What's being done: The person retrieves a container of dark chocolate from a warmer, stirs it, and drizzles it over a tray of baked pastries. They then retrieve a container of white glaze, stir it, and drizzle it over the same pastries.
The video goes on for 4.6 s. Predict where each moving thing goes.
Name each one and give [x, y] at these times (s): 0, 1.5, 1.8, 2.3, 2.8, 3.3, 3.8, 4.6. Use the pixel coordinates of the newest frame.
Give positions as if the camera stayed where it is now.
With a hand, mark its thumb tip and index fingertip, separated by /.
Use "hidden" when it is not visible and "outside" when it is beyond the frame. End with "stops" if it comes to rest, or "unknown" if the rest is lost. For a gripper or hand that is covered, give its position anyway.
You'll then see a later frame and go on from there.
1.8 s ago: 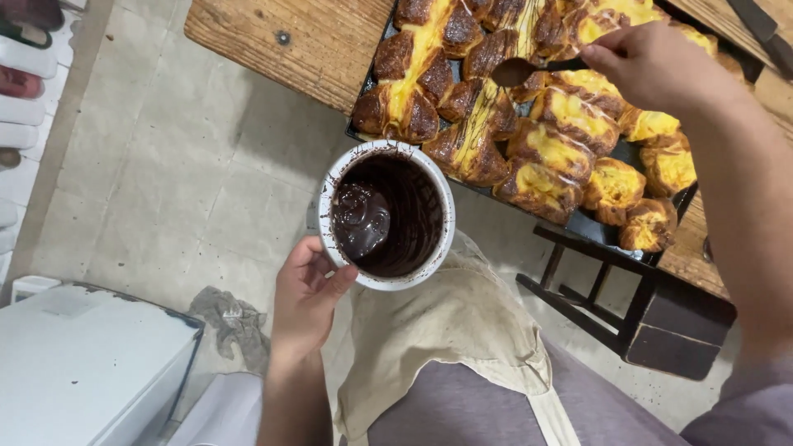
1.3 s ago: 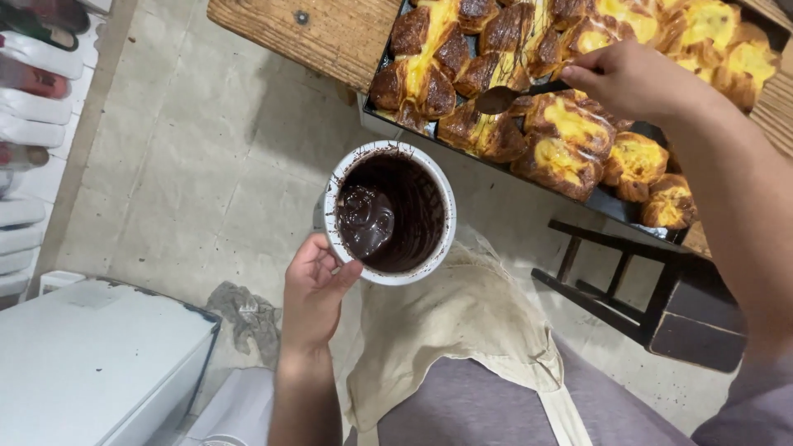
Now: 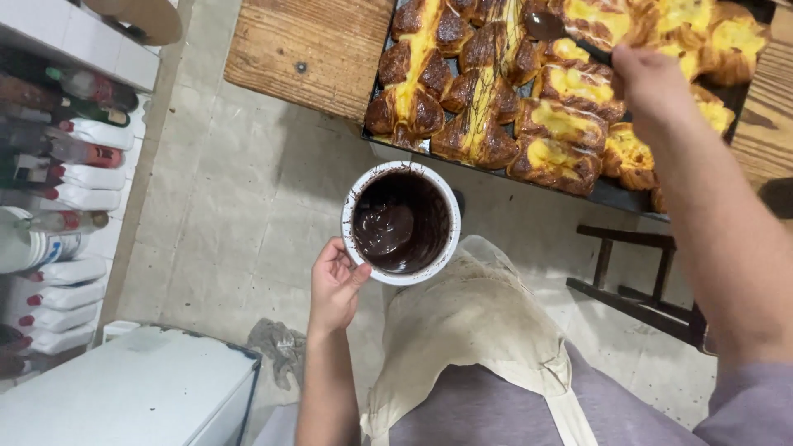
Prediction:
metal pot of melted chocolate: [400, 223] outside outside outside outside outside outside outside
black-handled spoon: [574, 38] outside outside outside outside outside outside hidden
left hand: [371, 266]/[359, 250] [786, 441]/[770, 434] outside outside outside outside outside outside
right hand: [616, 57]/[604, 82] outside outside outside outside outside outside outside

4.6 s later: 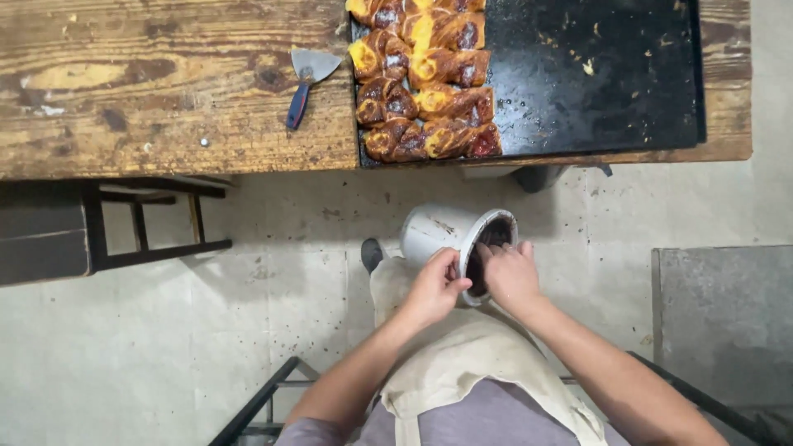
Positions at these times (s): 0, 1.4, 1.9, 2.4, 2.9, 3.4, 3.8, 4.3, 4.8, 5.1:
metal pot of melted chocolate: [458, 248] [460, 237] [472, 231] [471, 227] [451, 231] [438, 235] [434, 233] [390, 205] [304, 166] [269, 162]
black-handled spoon: hidden hidden hidden hidden hidden hidden [463, 237] [433, 182] outside outside
left hand: [471, 280]/[461, 272] [476, 282]/[461, 278] [486, 281]/[473, 276] [487, 278]/[473, 277] [475, 284]/[459, 284] [462, 287]/[446, 287] [452, 280]/[435, 280] [376, 242]/[359, 237] [287, 216]/[278, 208] [255, 214]/[245, 207]
right hand: [489, 265]/[479, 255] [484, 251]/[482, 250] [490, 251]/[486, 253] [494, 249]/[492, 252] [474, 246]/[479, 259] [458, 254]/[465, 266] [467, 235]/[464, 243] [466, 154]/[463, 174] outside/[481, 0] outside

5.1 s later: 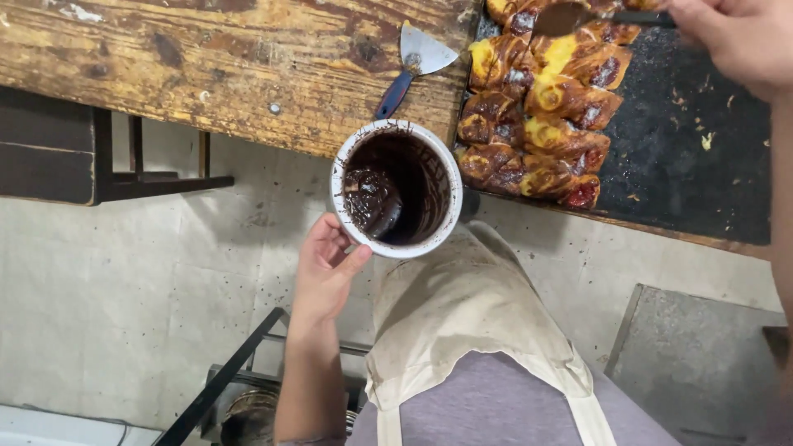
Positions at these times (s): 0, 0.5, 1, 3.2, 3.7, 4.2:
metal pot of melted chocolate: [396, 188] [399, 183] [403, 182] [388, 138] [382, 163] [380, 193]
black-handled spoon: [607, 16] [626, 30] [608, 98] hidden hidden [559, 73]
left hand: [371, 246]/[357, 232] [369, 242]/[356, 227] [372, 239]/[359, 223] [359, 201]/[346, 187] [351, 227]/[338, 212] [350, 257]/[337, 237]
right hand: [677, 13]/[690, 40] [693, 24]/[697, 55] [668, 81]/[658, 87] unknown

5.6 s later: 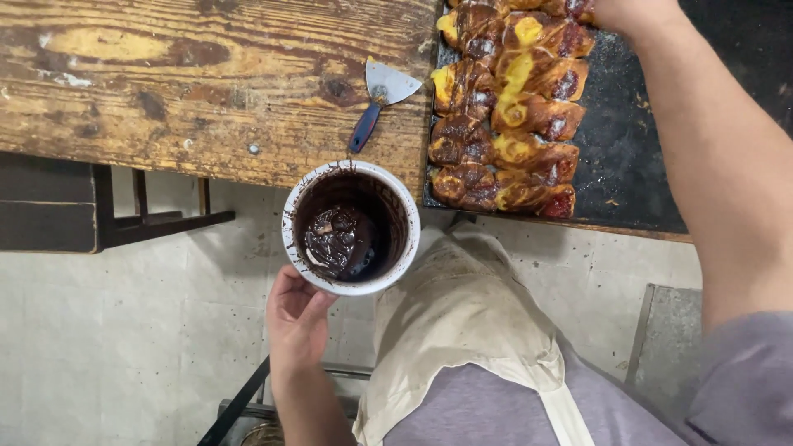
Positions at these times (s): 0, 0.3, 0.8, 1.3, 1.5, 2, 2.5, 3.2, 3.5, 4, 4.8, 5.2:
metal pot of melted chocolate: [351, 228] [355, 225] [389, 210] [447, 212] [493, 214] [662, 165] [714, 102] [646, 158] [641, 161] [629, 169] [603, 182] [598, 196]
black-handled spoon: hidden hidden [529, 133] [467, 221] [498, 222] [623, 167] [713, 117] outside outside outside outside outside
left hand: [327, 293]/[313, 275] [328, 293]/[315, 269] [350, 264]/[348, 252] [433, 256]/[424, 251] [493, 261]/[482, 258] [678, 210]/[649, 212] [703, 140]/[686, 136] [637, 209]/[605, 205] [637, 216]/[599, 210] [624, 224]/[591, 218] [597, 237]/[570, 234] [589, 251]/[562, 242]

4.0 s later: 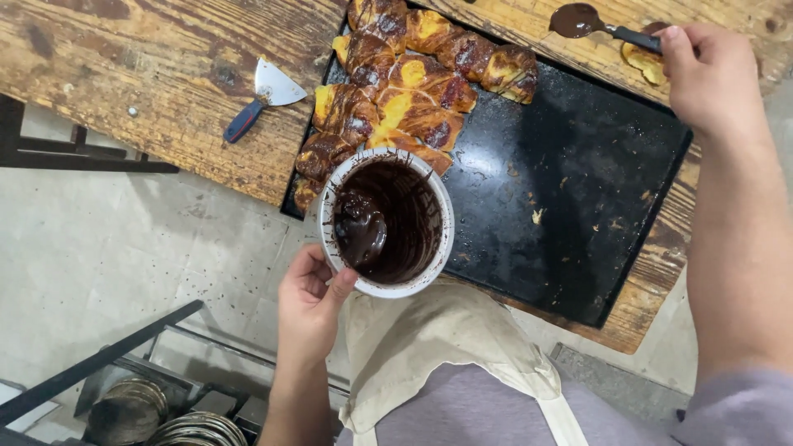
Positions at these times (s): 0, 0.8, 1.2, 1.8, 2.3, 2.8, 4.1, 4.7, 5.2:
metal pot of melted chocolate: [385, 222] [367, 227] [362, 239] [344, 259] [216, 309] [166, 341] outside outside [18, 276]
black-handled spoon: [612, 30] [603, 44] [613, 70] [626, 148] [516, 241] hidden hidden hidden [23, 275]
left hand: [351, 271]/[344, 258] [334, 276]/[327, 267] [328, 288]/[320, 273] [295, 306]/[297, 285] [177, 351]/[177, 337] [148, 378]/[146, 375] outside outside outside
right hand: [670, 30]/[669, 69] [656, 44]/[653, 84] [667, 74]/[671, 116] [643, 173]/[632, 183] [547, 270]/[535, 266] [148, 344]/[165, 341] outside outside [37, 285]/[61, 292]

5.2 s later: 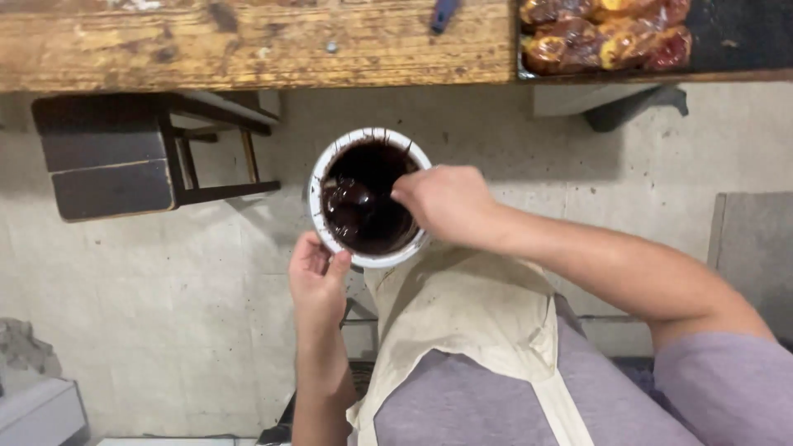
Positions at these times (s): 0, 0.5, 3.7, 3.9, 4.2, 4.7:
metal pot of melted chocolate: [372, 197] [522, 80] [442, 117] [437, 106] [419, 122] [335, 175]
black-handled spoon: [375, 196] [648, 23] hidden outside outside [517, 38]
left hand: [351, 248]/[337, 246] [483, 119]/[469, 121] [414, 162]/[402, 163] [412, 165]/[398, 163] [393, 183]/[383, 178] [315, 225]/[307, 221]
right hand: [397, 195]/[408, 203] [725, 20]/[703, 34] unknown

